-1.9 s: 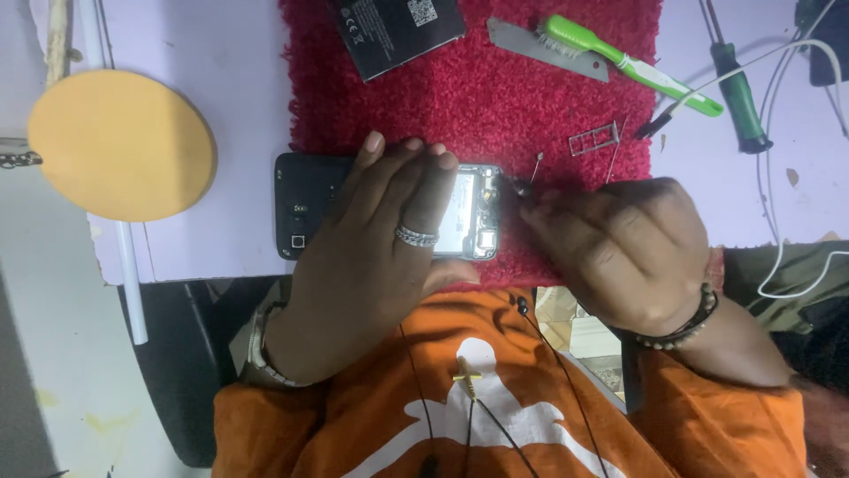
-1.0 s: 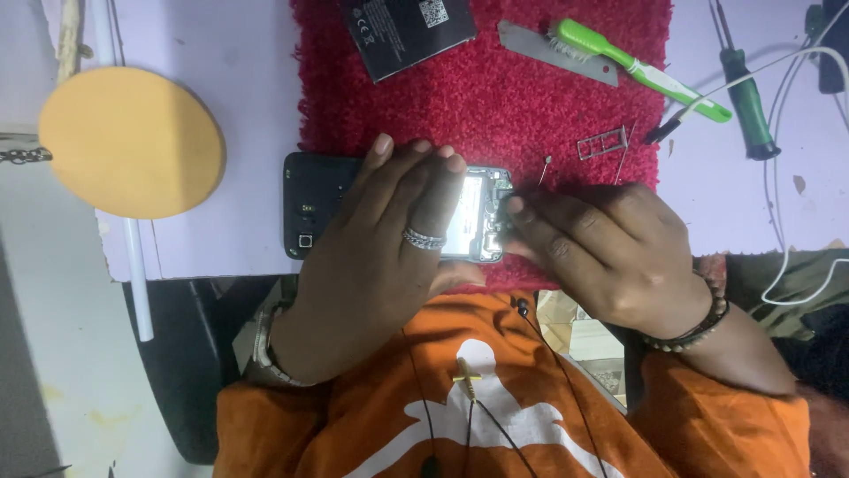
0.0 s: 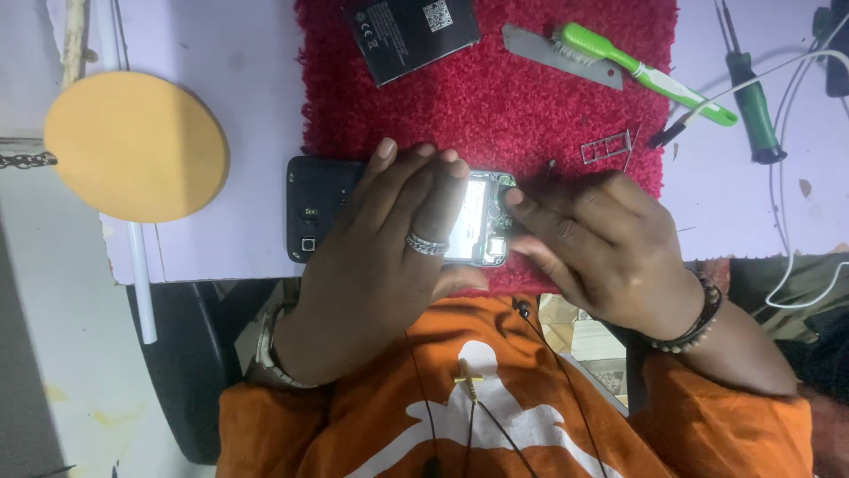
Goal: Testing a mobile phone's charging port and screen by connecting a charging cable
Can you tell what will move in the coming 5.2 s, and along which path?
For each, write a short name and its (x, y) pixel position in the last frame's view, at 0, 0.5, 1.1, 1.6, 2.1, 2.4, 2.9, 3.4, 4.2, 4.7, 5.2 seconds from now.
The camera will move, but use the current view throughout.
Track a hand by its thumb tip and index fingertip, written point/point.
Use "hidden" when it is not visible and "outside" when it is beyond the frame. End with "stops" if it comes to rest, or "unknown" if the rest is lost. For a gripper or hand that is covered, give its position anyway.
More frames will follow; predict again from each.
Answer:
right hand: (510, 245)/(512, 200) (522, 235)/(528, 213) (541, 239)/(540, 245) (539, 233)/(533, 201) (523, 227)/(526, 213) (507, 246)/(529, 203) (505, 241)/(509, 206) (545, 217)/(509, 211) (553, 221)/(517, 207) (560, 215)/(525, 202) (527, 221)/(511, 199)

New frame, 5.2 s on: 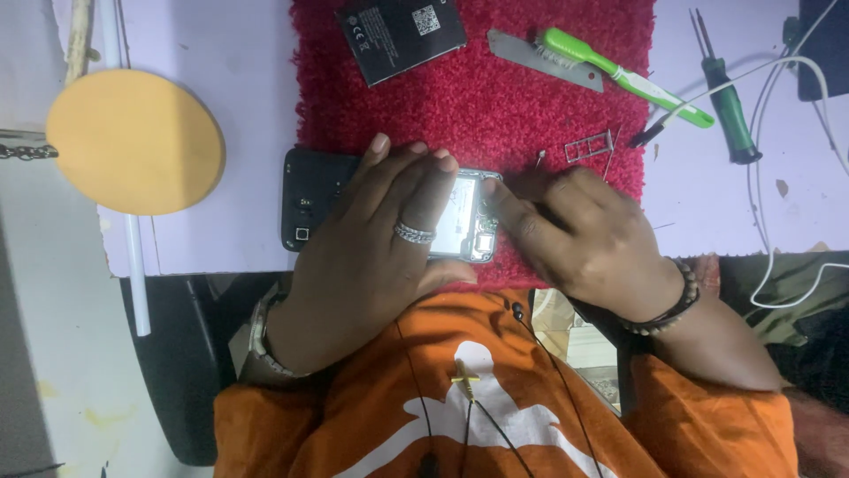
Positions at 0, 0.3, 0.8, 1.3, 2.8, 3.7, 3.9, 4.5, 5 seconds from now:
black smartphone with open back: (391, 206) (392, 204) (395, 204) (399, 208) (451, 222) (422, 159) (414, 166) (484, 205) (455, 172)
small black plastic phone cover piece: hidden hidden hidden hidden hidden (412, 125) (419, 149) (490, 183) (625, 112)
left hand: (483, 289)/(450, 159) (482, 291)/(454, 160) (480, 290)/(452, 160) (476, 299)/(453, 166) (464, 230)/(532, 200) (342, 140)/(302, 64) (356, 156)/(321, 95) (451, 221)/(411, 180) (337, 215)/(345, 167)
right hand: (511, 211)/(495, 189) (508, 211)/(491, 194) (534, 208)/(501, 185) (562, 195)/(571, 194) (528, 359)/(664, 122) (445, 322)/(544, 124) (462, 259)/(500, 164) (499, 214)/(540, 193) (706, 111)/(694, 58)

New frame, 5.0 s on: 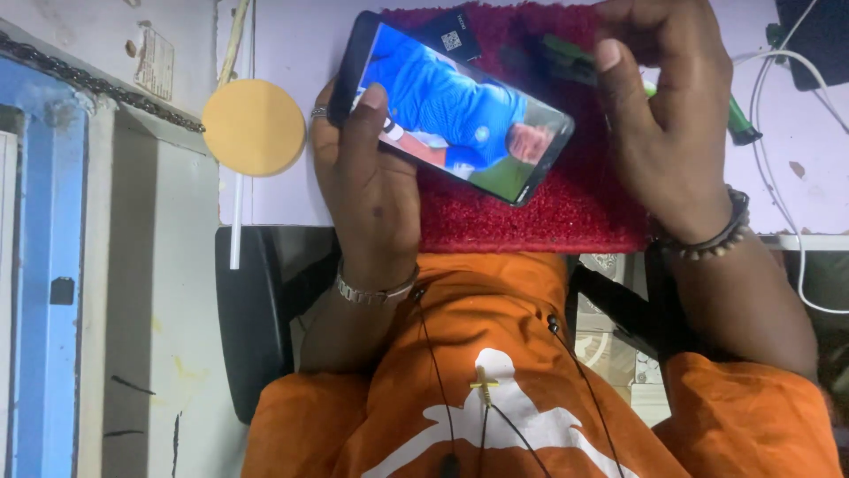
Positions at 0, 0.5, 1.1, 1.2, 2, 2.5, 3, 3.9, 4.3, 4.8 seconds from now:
black smartphone with open back: (451, 110) (519, 66) (543, 59) (543, 58) (567, 53) (570, 53) (558, 46) (370, 77) (375, 84) (410, 108)
small black plastic phone cover piece: (564, 57) hidden hidden hidden hidden hidden hidden (517, 48) stops
left hand: (372, 152)/(374, 93) (446, 93)/(456, 54) (398, 94)/(475, 34) (386, 100)/(470, 31) (409, 133)/(455, 49) (407, 137)/(452, 48) (483, 137)/(442, 60) (307, 76)/(264, 76) (332, 69)/(293, 18) (438, 113)/(410, 89)
right hand: (613, 43)/(610, 19) (509, 126)/outside (563, 110)/outside (562, 109)/outside (588, 91)/outside (587, 97)/outside (571, 109)/outside (463, 207)/(532, 48) (470, 204)/(493, 73) (679, 85)/(698, 17)

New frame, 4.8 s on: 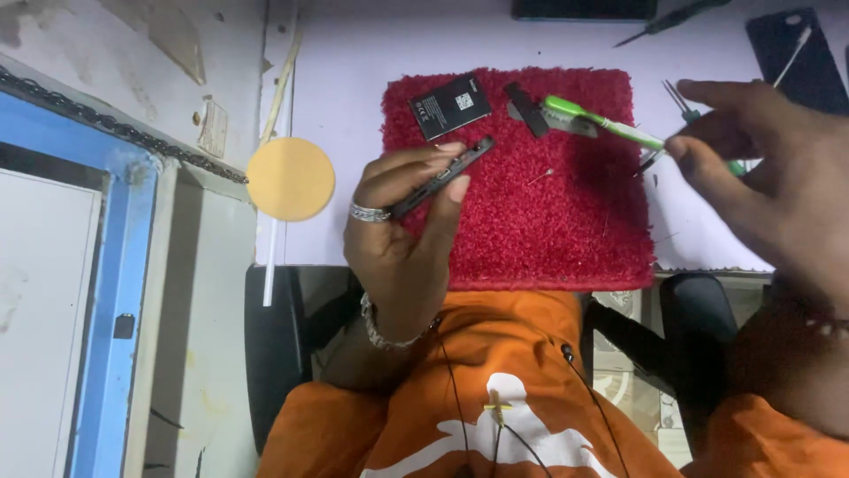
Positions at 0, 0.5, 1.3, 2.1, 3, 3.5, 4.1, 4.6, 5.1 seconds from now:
black smartphone with open back: (440, 179) (454, 180) (496, 221) (502, 222) (623, 264) (606, 250) (496, 211) stops
white charging cable: (658, 153) (675, 155) (795, 105) (670, 119) outside (783, 145) (658, 129) (653, 143) (671, 212)
left hand: (464, 182)/(441, 165) (474, 181)/(456, 166) (511, 225)/(494, 208) (514, 223)/(504, 205) (648, 256)/(632, 236) (661, 243)/(642, 235) (547, 234)/(525, 197) (545, 233)/(521, 186) (542, 233)/(521, 185)
right hand: (674, 148)/(687, 91) (677, 117)/(696, 111) (816, 106)/(791, 112) (632, 158)/(673, 97) (736, 205)/(816, 98) (760, 117)/(757, 95) (664, 171)/(669, 169) (653, 151)/(637, 139) (652, 227)/(632, 212)

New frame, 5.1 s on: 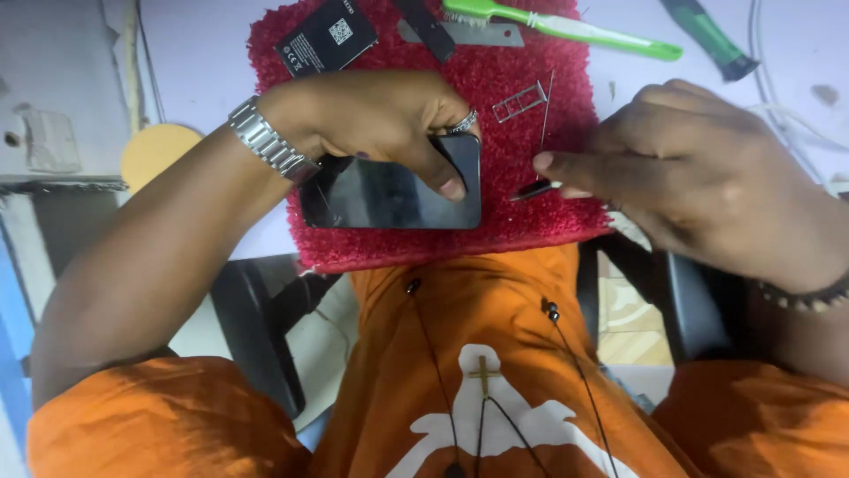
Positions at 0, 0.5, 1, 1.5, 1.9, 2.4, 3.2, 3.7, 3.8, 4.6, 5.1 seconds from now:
black smartphone with open back: (391, 183) (383, 177) (371, 177) stops
white charging cable: (568, 182) (536, 162) (523, 153) (530, 152) (527, 154) (529, 152) (529, 155) (524, 159) (528, 158) (515, 157) (518, 157)
left hand: (460, 198)/(416, 144) (427, 183)/(446, 171) (432, 181)/(446, 166) (432, 178)/(425, 149) (437, 180)/(407, 137) (435, 181)/(439, 162) stops
right hand: (577, 184)/(547, 167) (538, 159)/(541, 166) (504, 163)/(514, 153) (503, 164)/(511, 151) (501, 162)/(508, 152) (504, 163)/(509, 151) (505, 166)/(512, 156) (504, 169)/(509, 157) (503, 176)/(509, 159) (494, 171)/(497, 163) (491, 170)/(503, 162)

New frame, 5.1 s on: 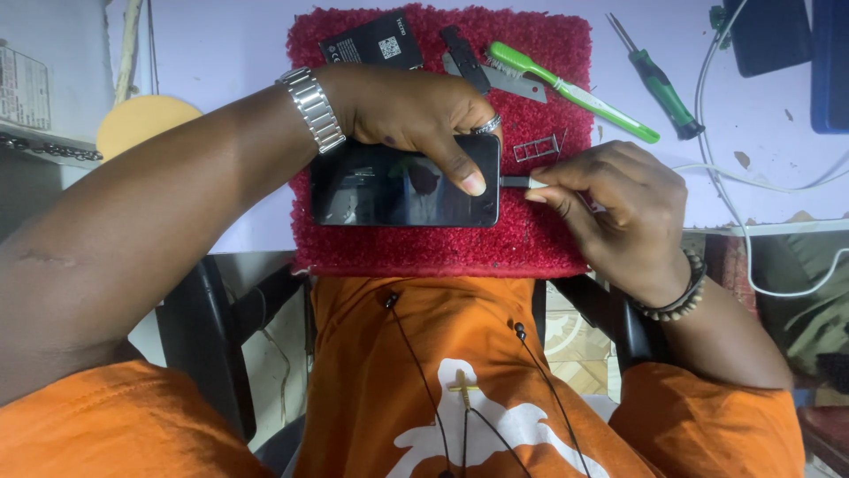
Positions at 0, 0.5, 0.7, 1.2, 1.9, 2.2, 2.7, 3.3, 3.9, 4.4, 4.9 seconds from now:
black smartphone with open back: (405, 181) (405, 180) (408, 182) (436, 202) (432, 198) (433, 196) (432, 199) (424, 173) (430, 180) stops
white charging cable: (543, 183) (555, 181) (567, 175) (576, 231) (570, 221) (572, 217) (566, 222) (565, 177) (565, 177) (564, 183) (560, 187)
left hand: (475, 192)/(472, 175) (471, 192)/(472, 174) (476, 200)/(477, 179) (486, 232)/(495, 214) (489, 226)/(499, 201) (494, 223)/(500, 198) (494, 228)/(496, 203) (497, 189)/(476, 129) (501, 193)/(477, 135) (504, 195)/(478, 156) (503, 196)/(483, 166)
right hand: (526, 191)/(540, 185) (543, 188)/(556, 182) (564, 181)/(572, 178) (622, 235)/(581, 229) (617, 226)/(576, 215) (620, 224)/(576, 214) (606, 220)/(569, 218) (669, 316)/(718, 272) (643, 294)/(690, 250) (572, 178)/(566, 174) (570, 170)/(560, 181)

